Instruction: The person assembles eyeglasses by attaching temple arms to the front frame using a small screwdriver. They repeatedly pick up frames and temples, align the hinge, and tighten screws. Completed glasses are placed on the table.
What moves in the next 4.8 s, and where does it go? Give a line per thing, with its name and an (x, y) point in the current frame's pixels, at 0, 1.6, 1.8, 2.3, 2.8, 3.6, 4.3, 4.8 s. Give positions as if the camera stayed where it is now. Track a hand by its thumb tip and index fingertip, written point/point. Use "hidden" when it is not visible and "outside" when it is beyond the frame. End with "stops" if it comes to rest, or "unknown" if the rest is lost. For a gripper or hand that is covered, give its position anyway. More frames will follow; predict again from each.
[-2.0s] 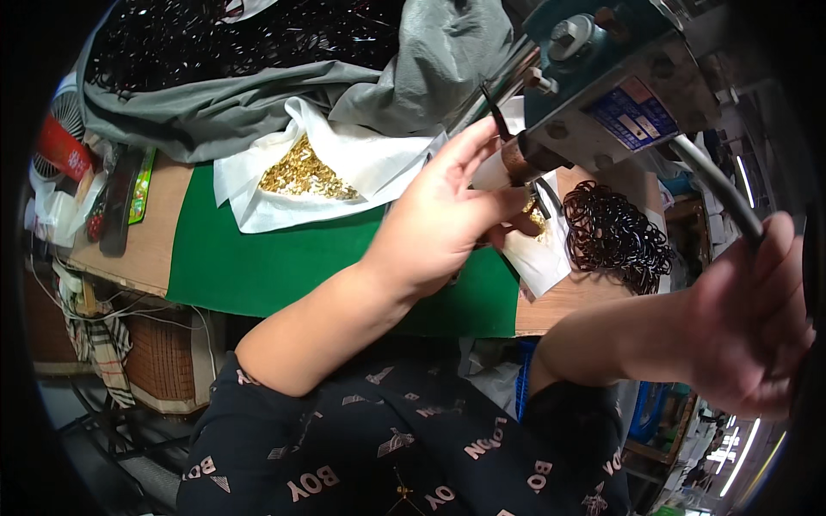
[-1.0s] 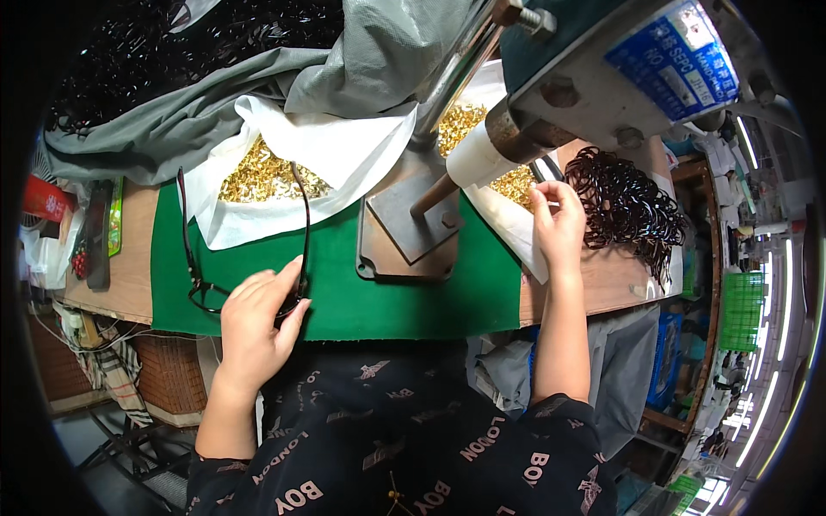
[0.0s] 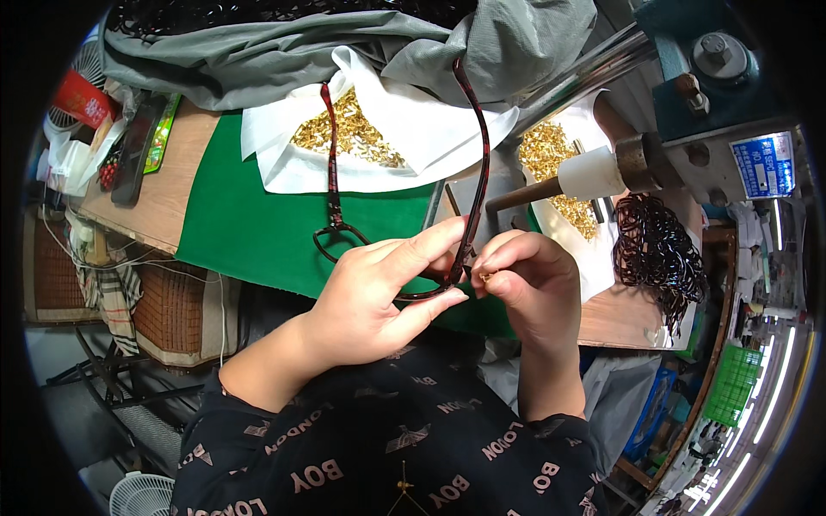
dark red tortoiseshell eyeglass frame: (394, 258) (554, 178) (559, 176) (203, 215) stops
dark red tortoiseshell eyeglass frame: hidden hidden hidden hidden outside (233, 194) (363, 221) (384, 214)
left hand: (448, 298)/(462, 219) (594, 212)/(583, 125) (601, 204)/(591, 136) (289, 84)/(285, 62) unknown

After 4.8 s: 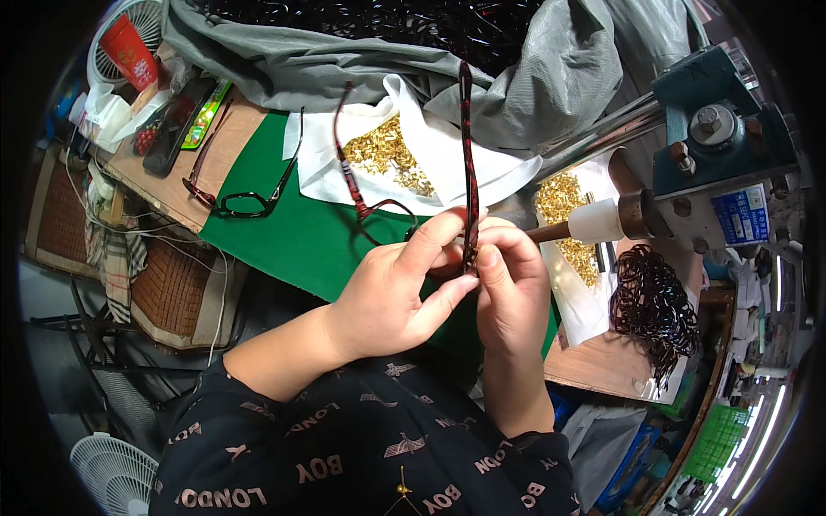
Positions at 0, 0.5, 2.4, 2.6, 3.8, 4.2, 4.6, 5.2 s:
dark red tortoiseshell eyeglass frame: (416, 232) (433, 235) (517, 214) (368, 241) (433, 272) (446, 275) (494, 283) (590, 231)
left hand: (469, 283)/(471, 210) (480, 288)/(486, 211) (492, 178)/(522, 165) (310, 168)/(333, 178) (454, 321)/(476, 235) (465, 323)/(495, 246) (506, 332)/(537, 227) (606, 258)/(610, 191)
right hand: (473, 253)/(471, 241) (483, 258)/(474, 258) (770, 405)/(798, 340) (603, 246)/(607, 238) (533, 300)/(536, 291) (485, 310)/(487, 301) (520, 294)/(515, 294) unknown

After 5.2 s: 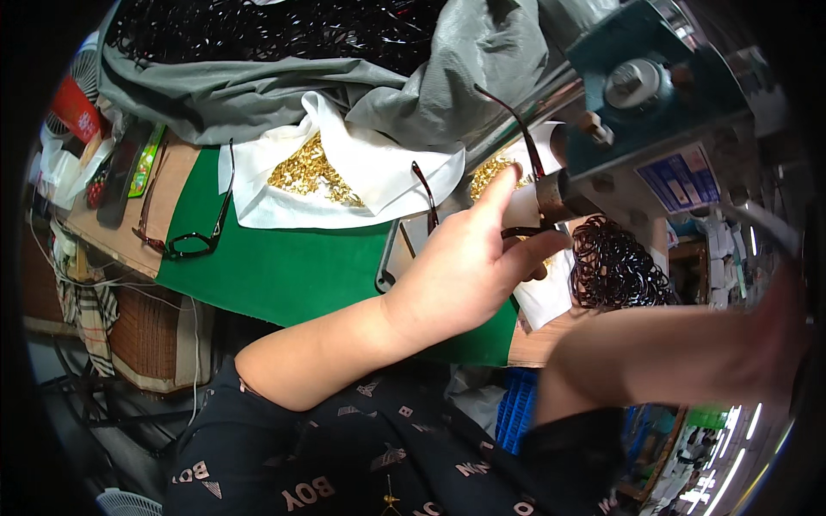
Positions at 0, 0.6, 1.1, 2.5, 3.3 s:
dark red tortoiseshell eyeglass frame: (497, 219) (206, 301) (180, 246) stops
left hand: (536, 238)/(530, 169) (254, 299)/(228, 256) (178, 58)/(178, 54) (116, 287)/(161, 223) (246, 342)/(241, 273)

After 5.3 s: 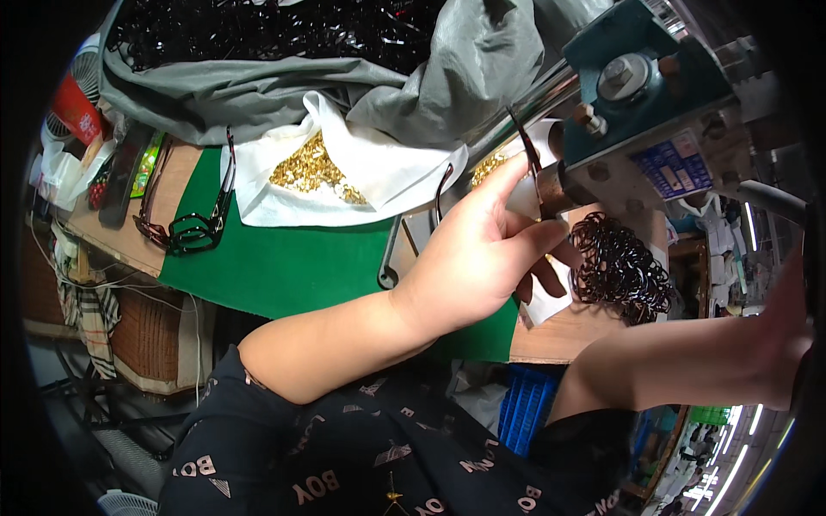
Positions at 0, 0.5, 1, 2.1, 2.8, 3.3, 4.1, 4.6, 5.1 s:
dark red tortoiseshell eyeglass frame: (510, 206) (423, 235) (308, 273) (377, 291) (505, 220) (231, 286) (186, 223) stops
dark red tortoiseshell eyeglass frame: hidden hidden hidden hidden hidden hidden hidden (143, 174) (156, 219)
metal press lever: hidden (771, 194) (771, 194) hidden (765, 224) (788, 214) stops
left hand: (563, 230)/(553, 159) (401, 192)/(427, 174) (291, 236)/(257, 183) (420, 340)/(444, 250) (541, 247)/(529, 168) (301, 270)/(262, 219) (283, 3)/(283, 6) (115, 111)/(143, 52) (169, 285)/(149, 196)

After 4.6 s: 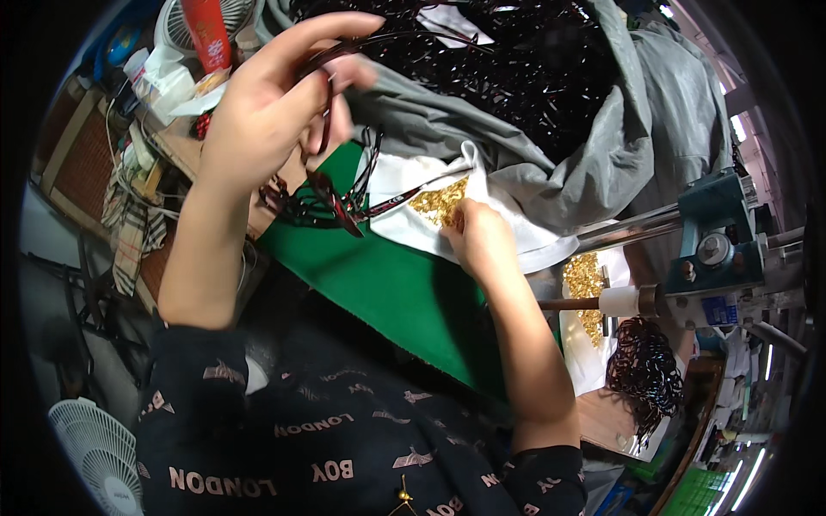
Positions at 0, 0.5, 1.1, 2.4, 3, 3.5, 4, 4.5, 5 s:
dark red tortoiseshell eyeglass frame: (329, 148) (356, 205) (395, 221) (470, 292) (510, 304) (603, 308) (599, 297) (533, 297) (444, 297)
left hand: (322, 69)/(371, 31) (350, 271)/(348, 178) (401, 295)/(412, 228) (502, 332)/(527, 277) (527, 338)/(539, 305) (624, 342)/(635, 276) (638, 320)/(648, 272) (528, 272)/(540, 226) (457, 288)/(460, 223)
right hand: (448, 230)/(461, 221) (439, 236)/(451, 234) (437, 235)/(447, 228) (509, 318)/(524, 304) (514, 352)/(511, 334) (608, 340)/(602, 327) unknown

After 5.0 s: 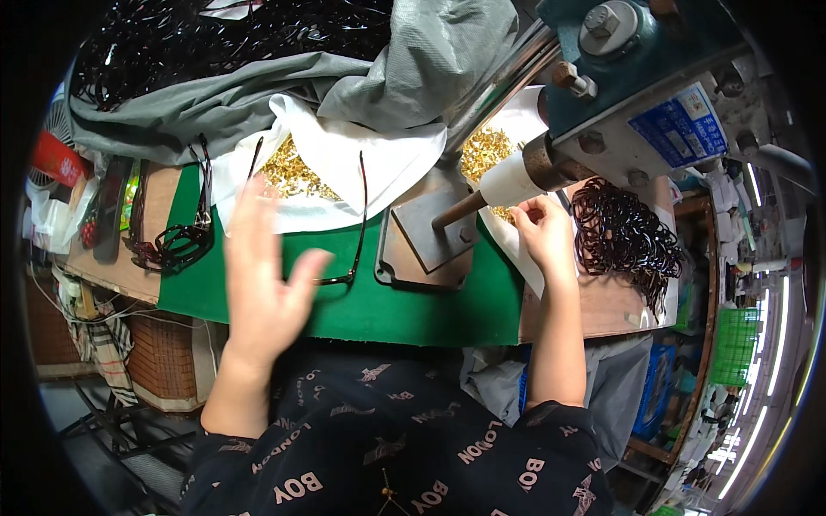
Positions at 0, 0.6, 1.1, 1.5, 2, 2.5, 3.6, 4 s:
dark red tortoiseshell eyeglass frame: (307, 273) (300, 283) (319, 291) (332, 296) (338, 307) (348, 300) (437, 274) (481, 195)
left hand: (321, 255)/(282, 189) (353, 322)/(364, 280) (368, 323)/(381, 275) (382, 325)/(383, 252) (396, 328)/(382, 235) (403, 343)/(395, 242) (475, 304)/(471, 196) (541, 217)/(522, 147)
right hand: (517, 210)/(523, 210) (522, 194)/(526, 193) (535, 206)/(537, 198) (539, 216)/(534, 207) (410, 303)/(399, 288) (412, 381)/(372, 307) (485, 264)/(485, 263) unknown

